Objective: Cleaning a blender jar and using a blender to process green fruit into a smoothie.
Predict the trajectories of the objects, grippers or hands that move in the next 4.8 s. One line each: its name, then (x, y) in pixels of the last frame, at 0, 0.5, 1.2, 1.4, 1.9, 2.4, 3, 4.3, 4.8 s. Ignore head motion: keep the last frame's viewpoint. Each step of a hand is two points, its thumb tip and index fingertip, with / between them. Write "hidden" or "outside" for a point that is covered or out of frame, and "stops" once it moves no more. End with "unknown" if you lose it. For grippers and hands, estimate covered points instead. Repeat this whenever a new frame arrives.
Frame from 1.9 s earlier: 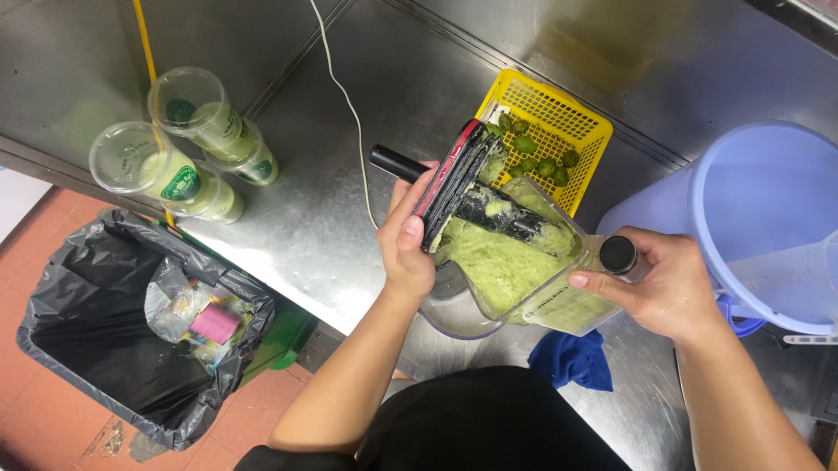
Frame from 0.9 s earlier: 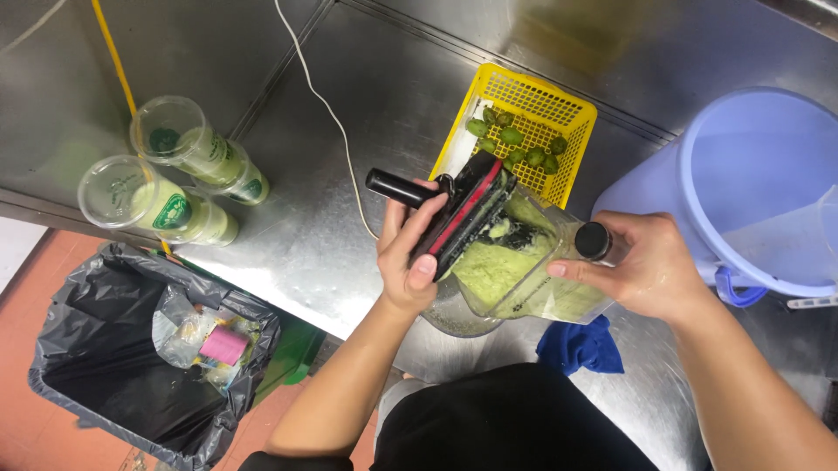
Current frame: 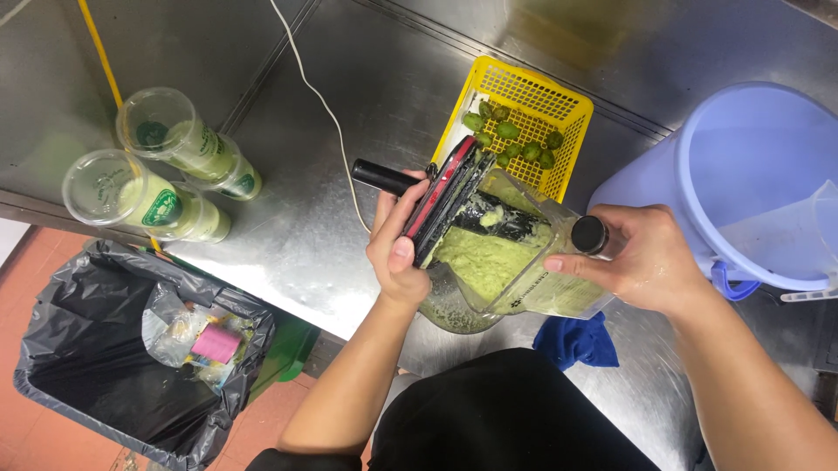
black and red blender lid with tamper: (443, 200) (430, 196) (427, 197) (425, 197) (424, 198) stops
left hand: (399, 240)/(425, 187) (384, 233)/(410, 182) (382, 232)/(407, 184) (382, 232)/(406, 185) (380, 230)/(408, 184) (377, 227)/(405, 181) (374, 228)/(403, 181) stops
right hand: (552, 264)/(592, 260) (548, 264)/(590, 259) (545, 266)/(588, 258) (543, 265)/(586, 259) (542, 267)/(583, 260) (543, 264)/(584, 258) (541, 263)/(582, 257) (535, 263)/(575, 248) (532, 264)/(568, 247)

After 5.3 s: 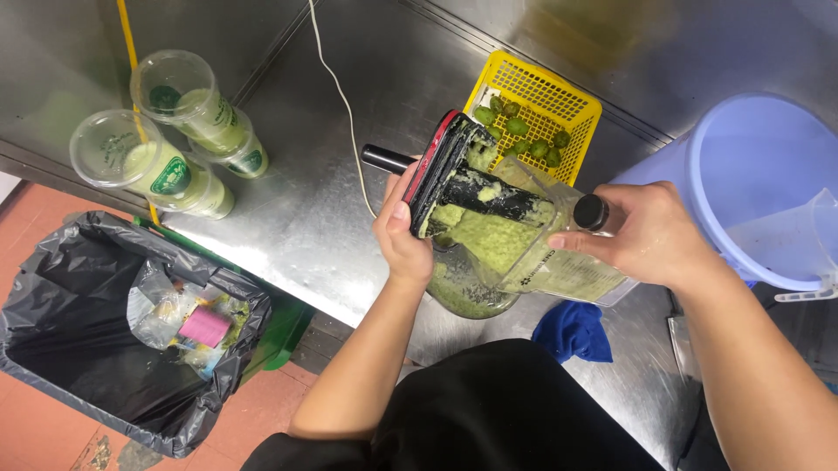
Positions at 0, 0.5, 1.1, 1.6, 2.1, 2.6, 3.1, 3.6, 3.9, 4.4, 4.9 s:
clear blender jar: (540, 239) (549, 250) (552, 246) (550, 245) (551, 247) (551, 249) (554, 246) (543, 241) (544, 247) (560, 266) (566, 265)
black and red blender lid with tamper: (443, 177) (476, 196) (476, 192) (465, 188) (469, 195) (472, 196) (467, 188) (435, 179) (430, 169) (428, 161) (429, 161)
left hand: (398, 201)/(426, 166) (449, 232)/(458, 183) (448, 223)/(465, 176) (437, 218)/(455, 172) (443, 227)/(458, 178) (445, 227)/(463, 180) (439, 221)/(456, 175) (384, 200)/(413, 175) (380, 194)/(410, 173) (375, 186)/(406, 166) (379, 185)/(412, 166)
right hand: (553, 247)/(594, 238) (551, 247)/(592, 236) (549, 250)/(599, 239) (549, 250)/(587, 232) (546, 253)/(563, 213) (545, 257)/(573, 229) (546, 245)/(579, 223) (541, 253)/(567, 215) (543, 245)/(579, 224) (538, 244)/(591, 232) (543, 248)/(590, 230)

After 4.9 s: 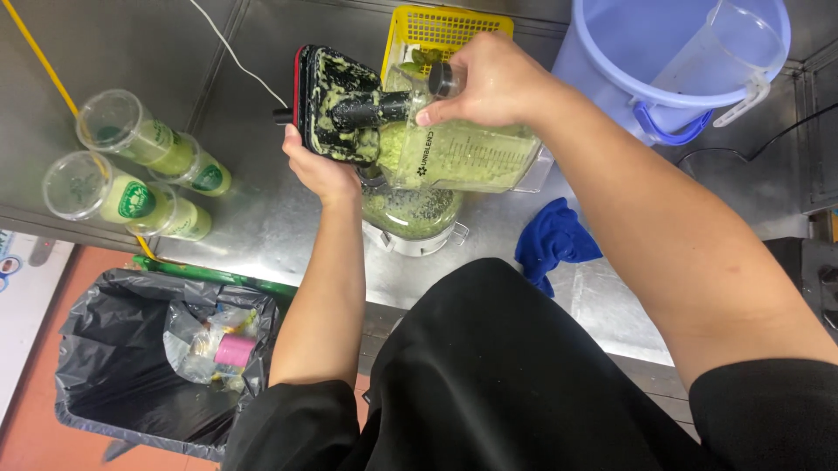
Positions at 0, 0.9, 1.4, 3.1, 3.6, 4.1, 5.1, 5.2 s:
clear blender jar: (458, 137) (594, 190) (707, 255) hidden hidden (676, 262) stops
black and red blender lid with tamper: (338, 106) (611, 115) (747, 243) stops
clear plastic cup with green logo: hidden hidden hidden hidden hidden outside (546, 158) (545, 158)
left hand: (284, 130)/(311, 107) (603, 169)/(649, 101) (633, 276)/(645, 248) unknown
right hand: (426, 126)/(470, 99) (683, 158)/(640, 176) (764, 274)/(737, 275) unknown

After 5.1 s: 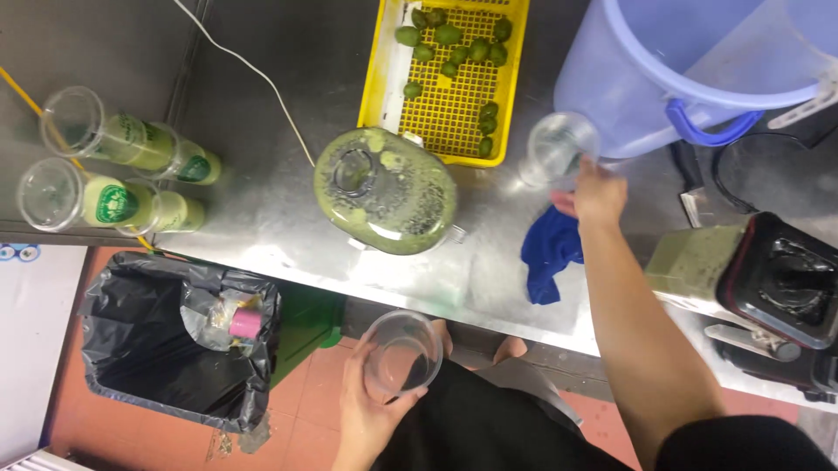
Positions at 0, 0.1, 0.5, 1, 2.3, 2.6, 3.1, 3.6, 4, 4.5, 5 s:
clear plastic cup with green logo: (401, 353) (402, 341) (457, 306) (410, 313) (449, 286) (485, 276) (500, 267) (483, 276) (422, 310) (300, 269) (284, 230)
small clear juice jug: hidden hidden hidden (446, 243) (493, 244) (521, 233) (549, 224) (535, 246) (482, 252) hidden hidden
left hand: (421, 389)/(376, 340) (422, 370)/(379, 320) (438, 333)/(411, 283) (387, 333)/(381, 303) (439, 299)/(426, 271) (468, 285)/(455, 253) (474, 284)/(465, 247) (456, 293)/(454, 254) (394, 324)/(398, 288) (286, 298)/(277, 267) (277, 259)/(262, 250)
right hand: (573, 167)/(572, 179) (543, 216)/(533, 225) (485, 294)/(480, 279) (453, 238)/(452, 236) (520, 270)/(521, 274) (546, 267)/(549, 267) (559, 275)/(565, 272) (541, 294)/(539, 289) (518, 258)/(514, 256) (473, 246)/(470, 234) (626, 336)/(630, 329)

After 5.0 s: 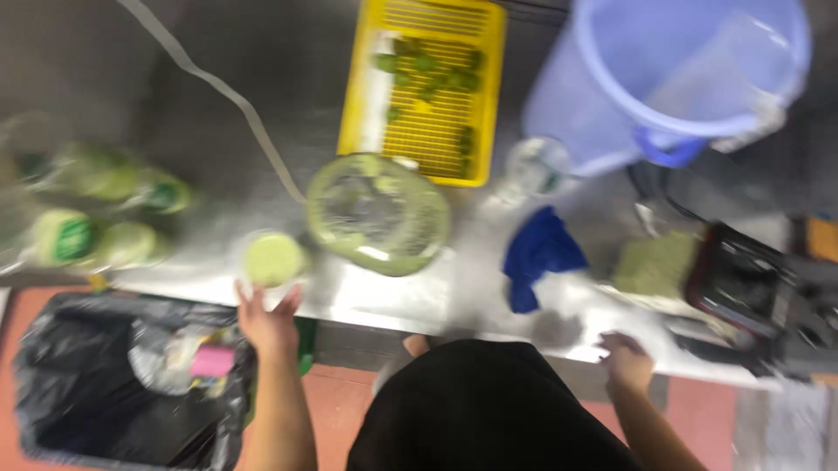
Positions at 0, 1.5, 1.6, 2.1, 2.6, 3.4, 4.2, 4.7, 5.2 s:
clear blender jar: (661, 272) (454, 210) (433, 210) (431, 218) (434, 216) (428, 214) (426, 210) stops
black and red blender lid with tamper: (740, 275) (364, 134) (360, 134) (370, 143) (369, 141) (368, 140) (368, 148) stops
left hand: (264, 292)/(245, 283) (300, 186)/(283, 132) (291, 176)/(277, 127) (285, 171)/(276, 127) (280, 167)/(274, 123) (285, 164)/(284, 122) (282, 167)/(286, 127) (279, 167)/(282, 130) (276, 165)/(278, 127)
right hand: (606, 338)/(609, 331) (441, 215)/(474, 179) (416, 210)/(462, 182) (378, 210)/(446, 187) (385, 208)/(449, 182) (380, 210)/(451, 186) (372, 205)/(438, 178) (371, 207)/(440, 184) (366, 207)/(433, 181)

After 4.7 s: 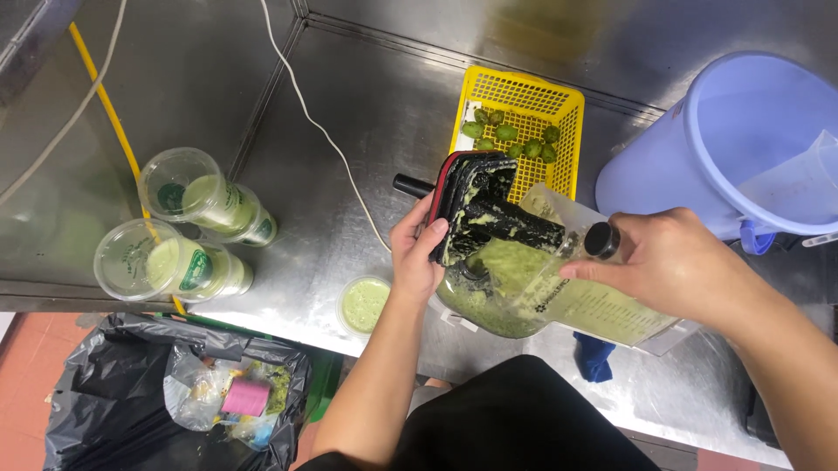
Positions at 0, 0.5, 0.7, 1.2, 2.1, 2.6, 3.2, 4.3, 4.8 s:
clear blender jar: (579, 275) (581, 275) (580, 275) (579, 276) (573, 274) (572, 274) (569, 271) (565, 267) (562, 262)
black and red blender lid with tamper: (473, 207) (475, 206) (474, 205) (470, 206) (468, 204) (468, 200) (468, 200) (461, 198) (454, 201)
left hand: (444, 224)/(444, 189) (444, 222)/(444, 186) (444, 222)/(446, 187) (441, 221)/(443, 186) (439, 221)/(439, 185) (440, 219)/(440, 183) (440, 219)/(440, 183) (430, 219)/(430, 184) (423, 222)/(426, 187)
right hand: (561, 275)/(628, 260) (560, 275)/(623, 257) (558, 276)/(626, 258) (554, 278)/(626, 259) (545, 276)/(610, 253) (543, 278)/(603, 245) (540, 274)/(605, 245) (528, 266)/(591, 235) (515, 265)/(569, 231)

